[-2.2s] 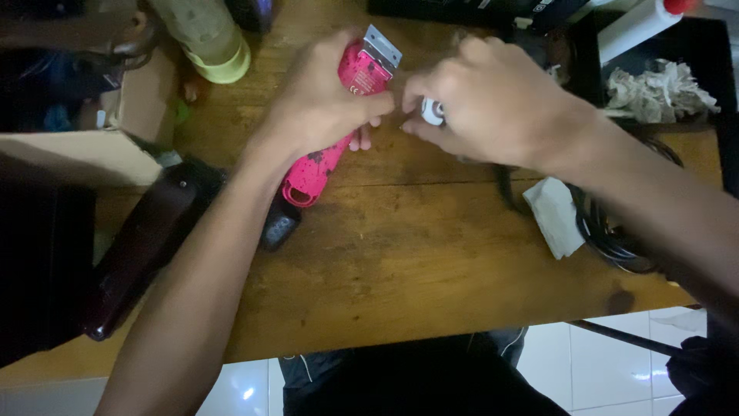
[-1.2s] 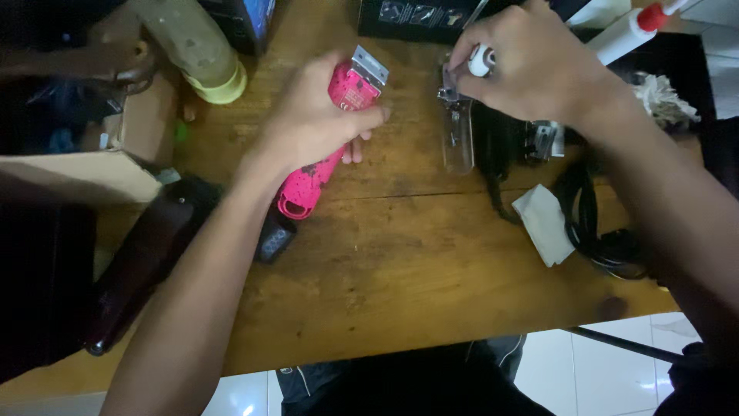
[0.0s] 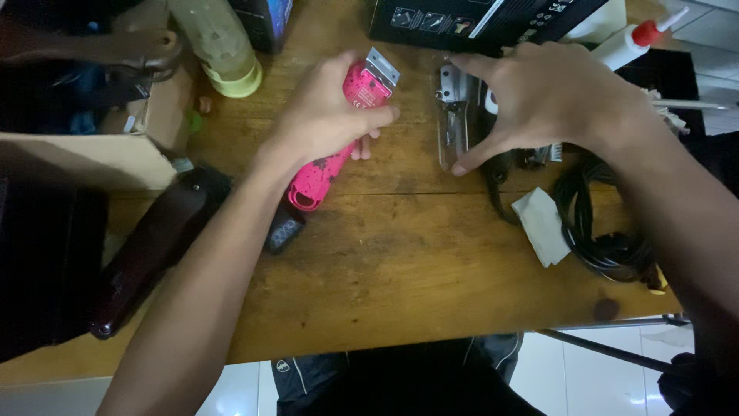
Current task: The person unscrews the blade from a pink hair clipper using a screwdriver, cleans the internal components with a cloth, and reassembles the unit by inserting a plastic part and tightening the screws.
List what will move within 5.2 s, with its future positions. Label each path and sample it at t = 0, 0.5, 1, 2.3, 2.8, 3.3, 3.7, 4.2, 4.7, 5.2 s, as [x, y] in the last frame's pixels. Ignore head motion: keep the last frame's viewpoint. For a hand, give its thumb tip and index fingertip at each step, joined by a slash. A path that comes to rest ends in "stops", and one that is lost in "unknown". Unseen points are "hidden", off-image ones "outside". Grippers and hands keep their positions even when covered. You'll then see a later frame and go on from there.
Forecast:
pink hair clipper: [338, 136] [336, 140] [351, 174] [395, 227] [402, 254] [402, 277] [404, 280] [391, 274] [382, 210] [381, 194]
white-handled screwdriver: [494, 101] [544, 74] [649, 70] hidden [582, 214] [557, 188] [331, 126] [322, 78] [692, 128] [699, 136]
white tissue: [542, 226] [542, 226] [542, 226] [542, 226] [537, 206] [495, 195] [280, 145] [288, 112] [618, 130] [666, 127]
clear plastic clipper cover: [454, 116] [447, 89] stops
silver clipper blade: [383, 66] [384, 73] [417, 125] [468, 175] [486, 221] [489, 285] [491, 293] [480, 282] [461, 180] [444, 150]
small metal bracket plate: [376, 77] [379, 85] [405, 131] [462, 187] [481, 227] [482, 284] [484, 292] [471, 280] [451, 214] [433, 154]
left hand: [393, 113]/[375, 73] [393, 120]/[381, 100] [421, 155]/[426, 139] [452, 225]/[456, 159] [455, 270]/[476, 238] [446, 318]/[462, 312] [443, 334]/[435, 328] [424, 326]/[441, 307] [435, 226]/[450, 173] [426, 197]/[441, 123]
right hand: [464, 177]/[467, 59] [484, 99]/[501, 65] [577, 58]/[573, 67] [524, 186]/[526, 170] [548, 222]/[545, 198] [512, 201]/[514, 187] [318, 146]/[313, 130] [303, 95]/[305, 76] [627, 118]/[629, 124] [635, 121]/[647, 118]

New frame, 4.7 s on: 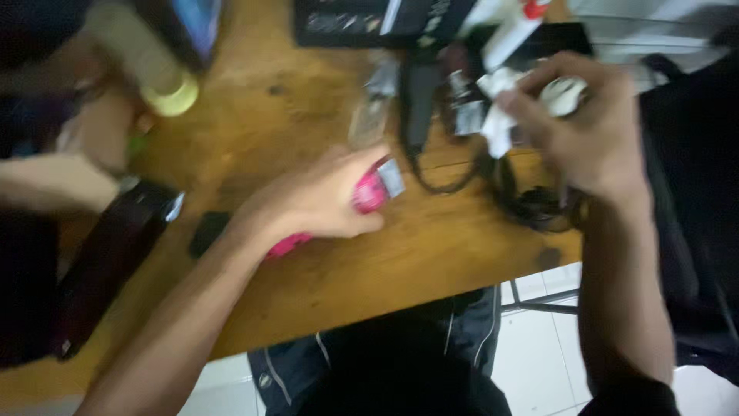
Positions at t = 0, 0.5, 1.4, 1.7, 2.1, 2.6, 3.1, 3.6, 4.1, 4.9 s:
pink hair clipper: [323, 220] [307, 208] [293, 222] [301, 231] stops
white-handled screwdriver: [563, 97] [560, 105] [534, 87] [514, 81] [518, 30] [536, 49] [520, 68] [521, 64] [446, 125] [453, 120]
white tissue: [499, 111] [508, 107] [476, 100] [457, 97] [571, 130] [527, 150] [384, 154] [276, 157] stops
silver clipper blade: [391, 178] [360, 156] [363, 195] [371, 199] stops
small metal bracket plate: [386, 210] [361, 159] [365, 197] [375, 202] [375, 202] [375, 202] [375, 202] [375, 202] hidden hidden
left hand: [375, 224]/[381, 173] [361, 200]/[363, 130] [361, 229]/[350, 178] [462, 107]/[452, 88] [558, 157]/[558, 144] [506, 184]/[503, 174] [361, 129]/[322, 100] [388, 154]/[354, 140] [396, 161]/[373, 150] [401, 142]/[364, 117]
right hand: [511, 98]/[517, 102] [506, 102]/[517, 97] [483, 86]/[493, 77] [473, 72]/[481, 67] [487, 12]/[509, 17] [507, 45]/[517, 43] [492, 63]/[509, 63] [498, 61]/[509, 57] [412, 144]/[437, 118] [413, 132]/[446, 113]

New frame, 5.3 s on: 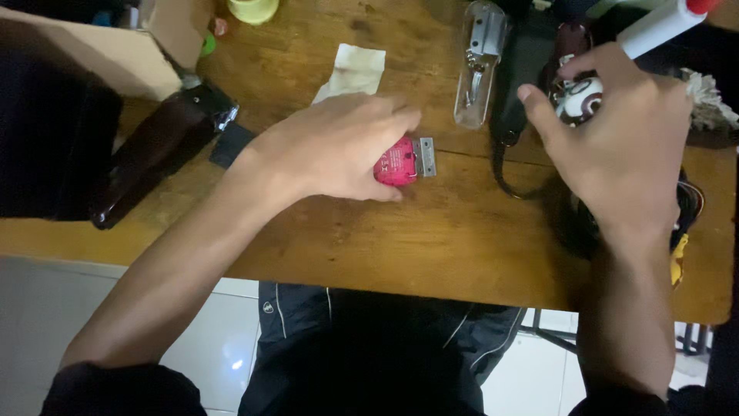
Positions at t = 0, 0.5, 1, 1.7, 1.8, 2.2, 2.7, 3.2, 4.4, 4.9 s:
pink hair clipper: [341, 164] [403, 157] [389, 145] [393, 156] [408, 157] [428, 173] [437, 171] [414, 164] [405, 164] [414, 154]
white-handled screwdriver: [577, 99] [552, 146] [544, 144] [556, 143] [572, 154] [567, 166] [604, 163] [599, 71] [565, 90] [535, 143]
silver clipper blade: [427, 157] [462, 108] [433, 101] [453, 117] [467, 143] [486, 170] [520, 177] [542, 65] hidden hidden
small metal bracket plate: [417, 157] [438, 112] [408, 112] [428, 122] [444, 146] [462, 167] [462, 166] [437, 134] [436, 135] [451, 130]
small white plastic part: hidden hidden hidden hidden hidden hidden [481, 153] [450, 119] [451, 121] [460, 114]
left hand: [390, 203]/[396, 131] [451, 164]/[440, 108] [443, 152]/[409, 90] [435, 137]/[444, 112] [446, 146]/[454, 128] [475, 177]/[479, 138] [475, 180]/[482, 132] [450, 139]/[456, 108] [449, 143]/[450, 116] [455, 158]/[459, 99]
right hand: [529, 98]/[571, 79] [494, 124]/[513, 107] [495, 119]/[518, 104] [510, 119]/[524, 97] [521, 124]/[535, 100] [492, 160]/[511, 131] [536, 171]/[552, 152] [553, 71]/[570, 66] [491, 109]/[496, 91] [460, 154]/[483, 120]

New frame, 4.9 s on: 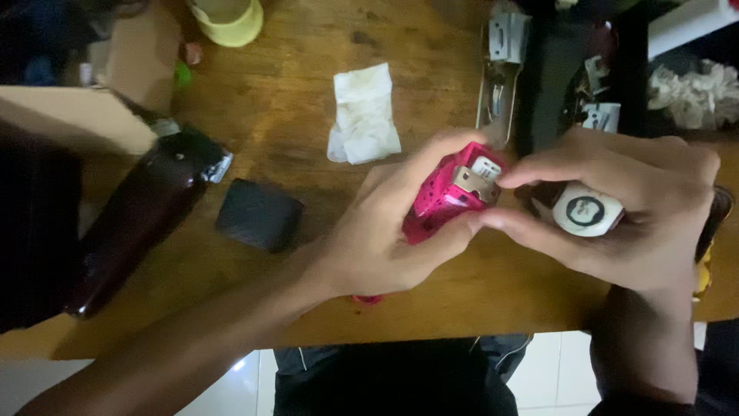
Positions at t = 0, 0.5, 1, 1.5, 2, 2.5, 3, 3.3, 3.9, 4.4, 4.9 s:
pink hair clipper: [430, 214] [430, 207] [435, 200] [437, 198] [436, 204] [437, 205] [431, 211] [414, 218] [410, 191] [424, 182] [442, 188]
white-handled screwdriver: [587, 210] [549, 210] [526, 220] [517, 228] [506, 241] [669, 174] [572, 3] outside outside [555, 0] [629, 131]
small metal bracket plate: [473, 184] [464, 177] [468, 177] [463, 183] [464, 200] [593, 147] hidden hidden hidden hidden hidden
small white plastic part: [486, 168] [478, 159] [478, 158] [477, 158] [472, 154] [476, 144] [475, 144] [460, 149] [455, 105] [485, 102] [499, 107]
left hand: [481, 219]/[484, 149] [457, 213]/[471, 129] [464, 202]/[475, 129] [444, 207]/[466, 132] [436, 156]/[470, 135] [449, 160]/[474, 132] [459, 167]/[472, 136] [454, 166]/[462, 134] [437, 129]/[448, 96] [465, 116]/[473, 90] [472, 129]/[485, 100]
right hand: [487, 214]/[516, 175] [468, 194]/[495, 166] [467, 187]/[499, 162] [457, 192]/[499, 164] [445, 211]/[487, 183] [573, 163]/[604, 154] [539, 45]/[591, 37] [497, 9]/outside outside/[503, 3] unknown

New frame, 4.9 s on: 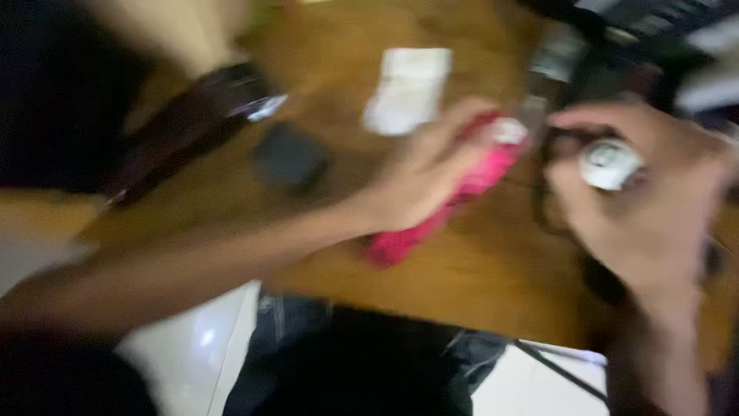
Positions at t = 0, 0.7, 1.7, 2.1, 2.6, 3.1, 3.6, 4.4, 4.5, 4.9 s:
pink hair clipper: [448, 191] [449, 198] [442, 199] [424, 190] [428, 186] [501, 133] [513, 120] [540, 128] [566, 130] [489, 113]
white-handled screwdriver: [610, 164] [554, 193] [639, 143] [634, 147] [635, 177] [702, 176] [706, 170] [715, 172] [711, 173] [706, 169]
small white plastic part: [508, 131] [495, 166] [578, 114] [557, 127] [567, 148] [647, 137] [664, 130] [663, 132] [659, 131] hidden
left hand: [482, 144]/[498, 124] [469, 175]/[495, 156] [474, 177]/[494, 166] [480, 186]/[487, 160] [480, 166]/[476, 127] [559, 113]/[547, 56] [561, 103]/[552, 67] [573, 130]/[595, 81] [581, 140]/[650, 89] [488, 121]/[561, 113]
right hand: [553, 152]/[560, 135] [495, 180]/[514, 158] [584, 145]/[601, 130] [565, 138]/[579, 127] [576, 162]/[598, 154] [659, 154]/[676, 155] [675, 160]/[678, 157] stops

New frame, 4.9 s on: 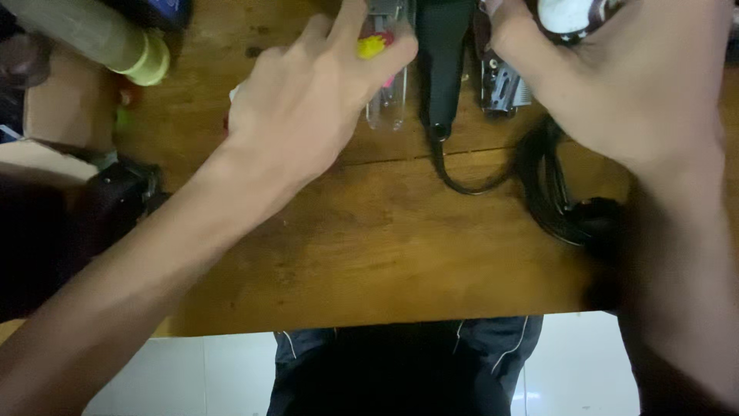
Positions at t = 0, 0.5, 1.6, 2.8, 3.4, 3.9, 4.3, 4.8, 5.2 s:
pink hair clipper: [318, 75] [300, 78] [348, 215] [268, 209] stops
white-handled screwdriver: [572, 16] [588, 5] [610, 22] [482, 129] [474, 145] [454, 152] [454, 153] [451, 157] hidden
small white plastic part: hidden hidden [485, 29] [399, 135] [404, 129] [404, 141] [401, 152] [408, 151] [399, 138]
left hand: [339, 81]/[396, 36] [369, 81]/[399, 43] [382, 246]/[394, 184] [388, 154]/[381, 129] [373, 158]/[364, 125] [376, 174]/[372, 153] [370, 176]/[369, 164] [382, 172]/[378, 155] [388, 176]/[371, 153]
right hand: [527, 30]/[539, 22] [532, 18]/[546, 6] [502, 21]/outside [414, 142]/[413, 123] [409, 146]/[421, 121] [409, 150]/[412, 130] [406, 162]/[410, 138] [410, 155]/[414, 141] [398, 143]/[414, 135]

